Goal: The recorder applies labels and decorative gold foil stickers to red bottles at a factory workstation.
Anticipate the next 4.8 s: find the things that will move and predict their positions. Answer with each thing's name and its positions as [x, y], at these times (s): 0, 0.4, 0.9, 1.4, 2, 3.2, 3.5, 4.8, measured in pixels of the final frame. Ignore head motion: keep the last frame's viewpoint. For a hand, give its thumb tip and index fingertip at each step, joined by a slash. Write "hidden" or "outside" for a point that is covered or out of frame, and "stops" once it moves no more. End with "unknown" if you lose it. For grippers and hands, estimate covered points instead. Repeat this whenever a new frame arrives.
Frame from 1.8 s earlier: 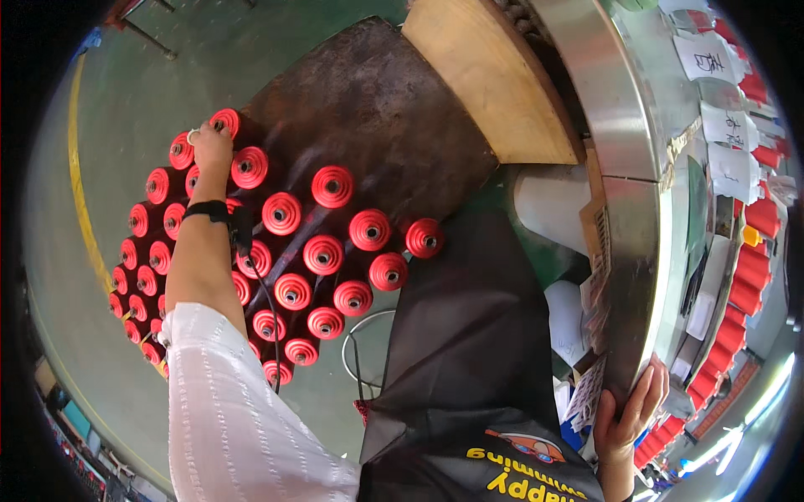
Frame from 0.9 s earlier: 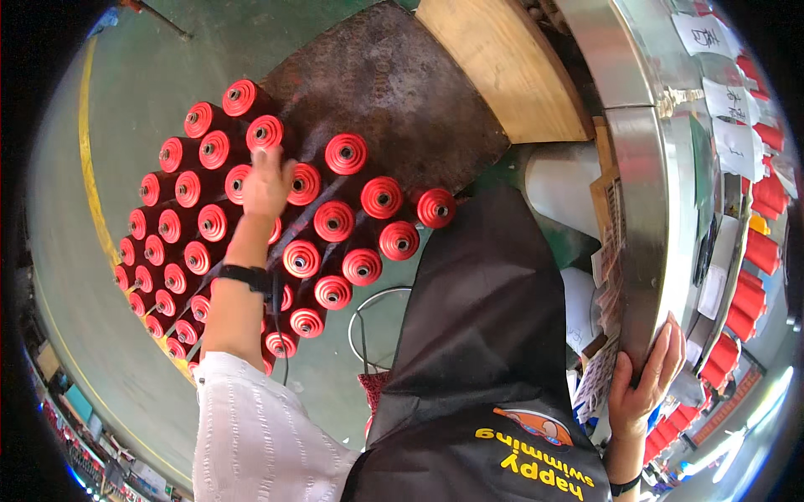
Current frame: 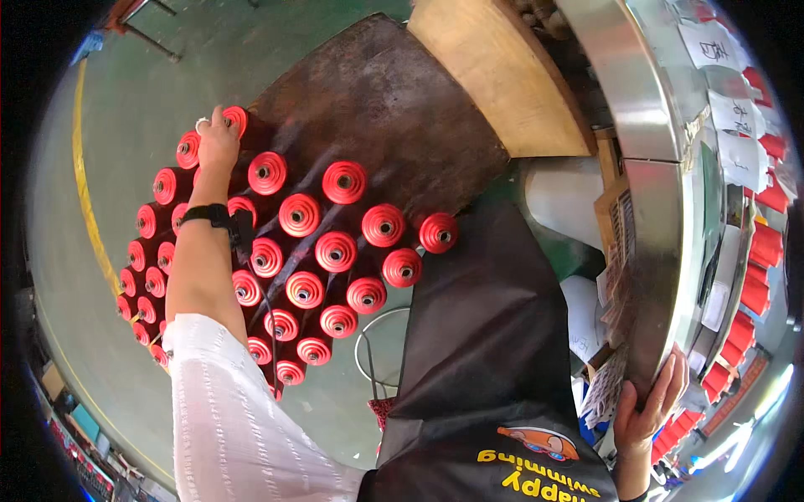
red bottle: hidden hidden hidden [759, 353] [738, 286] [661, 432] [665, 427] [663, 421]
left hand: [233, 123]/[221, 110] [230, 127]/[224, 123] [319, 124]/[315, 92] [651, 368]/[660, 362] [644, 361]/[649, 352] [693, 423]/[680, 420] [691, 399]/[681, 393] [693, 393]/[675, 378]
right hand: [634, 382]/[671, 353] [631, 385]/[668, 358] [594, 380]/[632, 347] [753, 334]/[761, 322] [756, 293]/[756, 295] [685, 415]/[683, 393] [673, 420]/[684, 403] [638, 425]/[642, 416]

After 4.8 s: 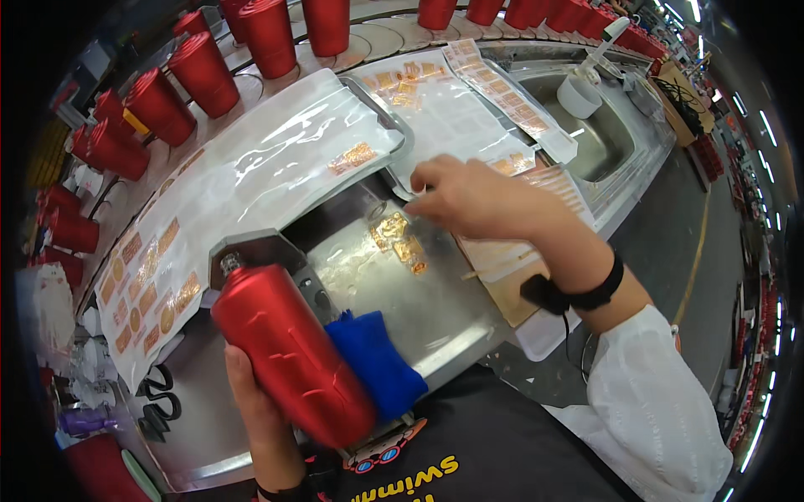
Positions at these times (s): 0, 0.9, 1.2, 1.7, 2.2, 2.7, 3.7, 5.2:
red bottle: [291, 351] [300, 341] [317, 315] [322, 316] [292, 336] [295, 357] [303, 376] [299, 351]
green plastic scraper: hidden [459, 270] [461, 288] [459, 302] [456, 317] hidden hidden hidden
gold Chinese-character decal: [398, 240] [425, 282] [434, 280] [447, 309] [429, 317] [432, 339] [451, 184] [287, 323]
left hand: [215, 347]/[255, 307] [227, 321]/[266, 281] [264, 296]/[281, 265] [261, 300]/[283, 258] [221, 318]/[249, 276] [376, 407]/[350, 391] [332, 403]/[265, 360] [297, 351]/[234, 305]
right hand: [442, 213]/[422, 206] [459, 307]/[445, 288] [471, 324]/[451, 302] [488, 337]/[465, 318] [458, 343]/[455, 334] [453, 341]/[435, 339] [452, 139]/[463, 131] [269, 283]/[265, 260]

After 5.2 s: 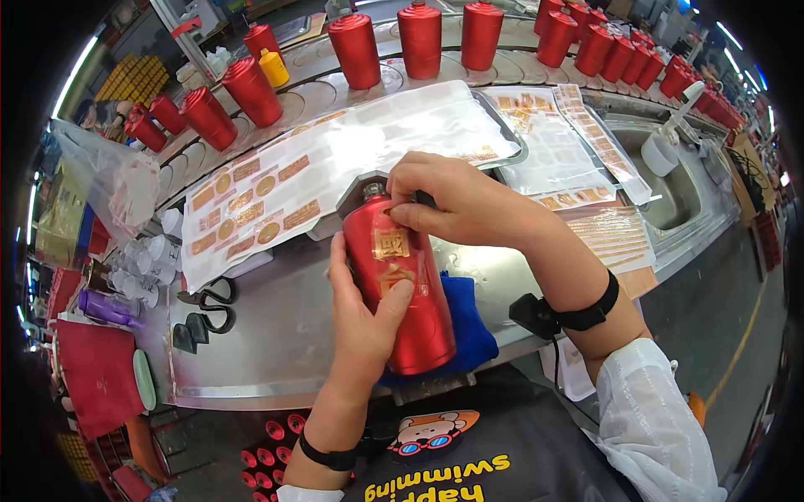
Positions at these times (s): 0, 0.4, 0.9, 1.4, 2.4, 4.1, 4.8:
green plastic scraper: hidden hidden [414, 200] [412, 202] [441, 255] stops
left hand: [401, 279]/[348, 235] [395, 281]/[349, 235] [397, 284]/[351, 232] [395, 284]/[349, 234] [379, 275]/[350, 229] [362, 272]/[361, 228] [376, 268]/[348, 228]
right hand: [401, 215]/[402, 198] [399, 212]/[402, 198] [396, 218]/[400, 203] [390, 213]/[397, 201] [418, 270]/[419, 217] [415, 279]/[422, 215] unknown

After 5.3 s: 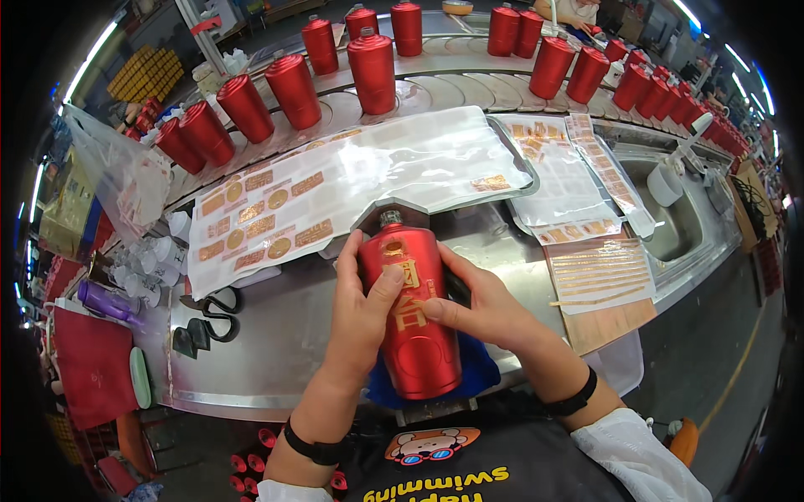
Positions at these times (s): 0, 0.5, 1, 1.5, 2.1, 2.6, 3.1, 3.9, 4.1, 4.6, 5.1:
green plastic scraper: [456, 287] [455, 290] [457, 291] [431, 233] [415, 195] [391, 223] [427, 253] [474, 293] stops
gold Chinese-character decal: [406, 289] [406, 291] [410, 286] [406, 293] [413, 293] [412, 292] [416, 274] [399, 281] [396, 285] stops
left hand: [395, 266]/[366, 235] [395, 269]/[365, 236] [442, 320]/[423, 261] [381, 266]/[354, 224] [368, 278]/[349, 234] [402, 329]/[365, 272] [386, 367]/[353, 320] [400, 290]/[348, 247] [392, 275]/[363, 240] [391, 260]/[360, 231] [397, 258]/[364, 229]
right hand: [423, 311]/[435, 247] [422, 313]/[433, 247] [425, 313]/[432, 249] [434, 236]/[430, 205] [415, 197]/[407, 174] [403, 247]/[390, 220] [414, 350]/[401, 340] [479, 273]/[471, 266] stops

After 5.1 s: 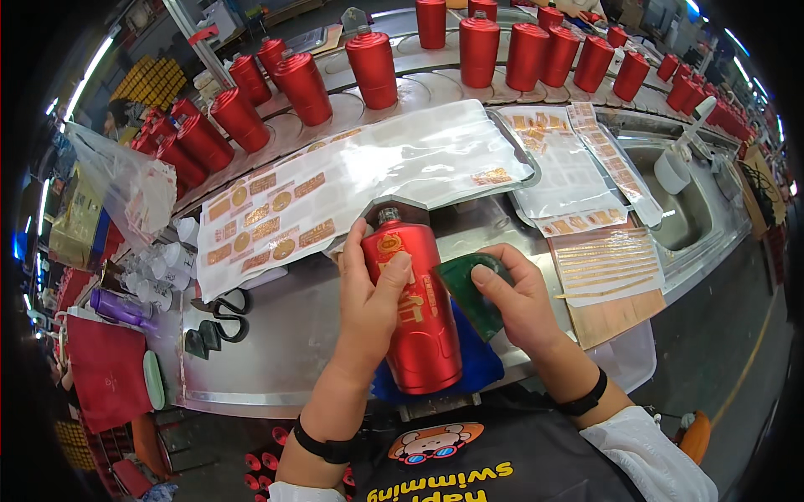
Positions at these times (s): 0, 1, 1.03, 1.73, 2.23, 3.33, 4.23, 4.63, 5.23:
green plastic scraper: [474, 289] [443, 287] [427, 300] hidden hidden hidden hidden hidden hidden
gold Chinese-character decal: [402, 286] [401, 282] [399, 283] [390, 251] [409, 286] [400, 284] stops
gold decal strip with round emblem: [284, 247] [284, 247] [284, 247] [284, 247] [284, 247] [289, 243] [281, 181] [336, 126] [408, 116]
left hand: [397, 254]/[366, 227] [448, 391]/[432, 342] [443, 390]/[417, 343] [428, 372]/[376, 318] [391, 353]/[347, 265] [316, 257]/[312, 230] [229, 169]/[247, 157] [269, 138]/[312, 114] [354, 133]/[364, 137]
right hand: [476, 270]/[470, 263] [457, 293]/[457, 276] [453, 314]/[451, 301] [407, 314]/[416, 294] [579, 156]/[558, 140] [472, 156]/[454, 147] [391, 181]/[371, 139] [385, 173]/[391, 135] [443, 116]/[442, 115]

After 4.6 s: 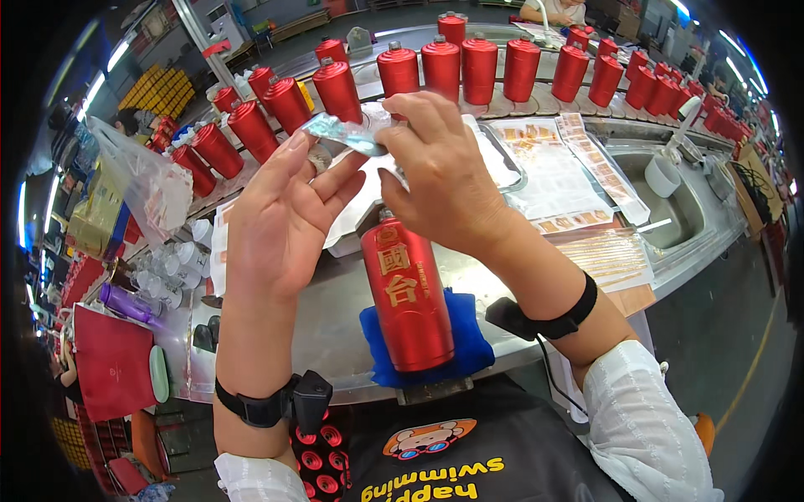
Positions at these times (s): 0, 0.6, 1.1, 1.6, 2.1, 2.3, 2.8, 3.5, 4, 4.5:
gold decal strip with round emblem: [344, 134] [405, 129] [435, 156] [483, 133] [553, 164] [535, 140] [403, 289] [418, 327] stops
left hand: [291, 140]/[325, 124] [359, 142]/[367, 147] [342, 161]/[339, 173] [315, 224]/[321, 225] [332, 270]/[341, 268] [351, 250]/[359, 239] [389, 299]/[408, 265] [384, 332]/[384, 338] stops
right hand: [384, 174]/[389, 142] [435, 128]/[435, 127] [448, 152]/[448, 135] [500, 122]/[507, 130] [566, 157]/[571, 153] [542, 140]/[554, 140] [444, 279]/[464, 261] [451, 313]/[461, 314] stops

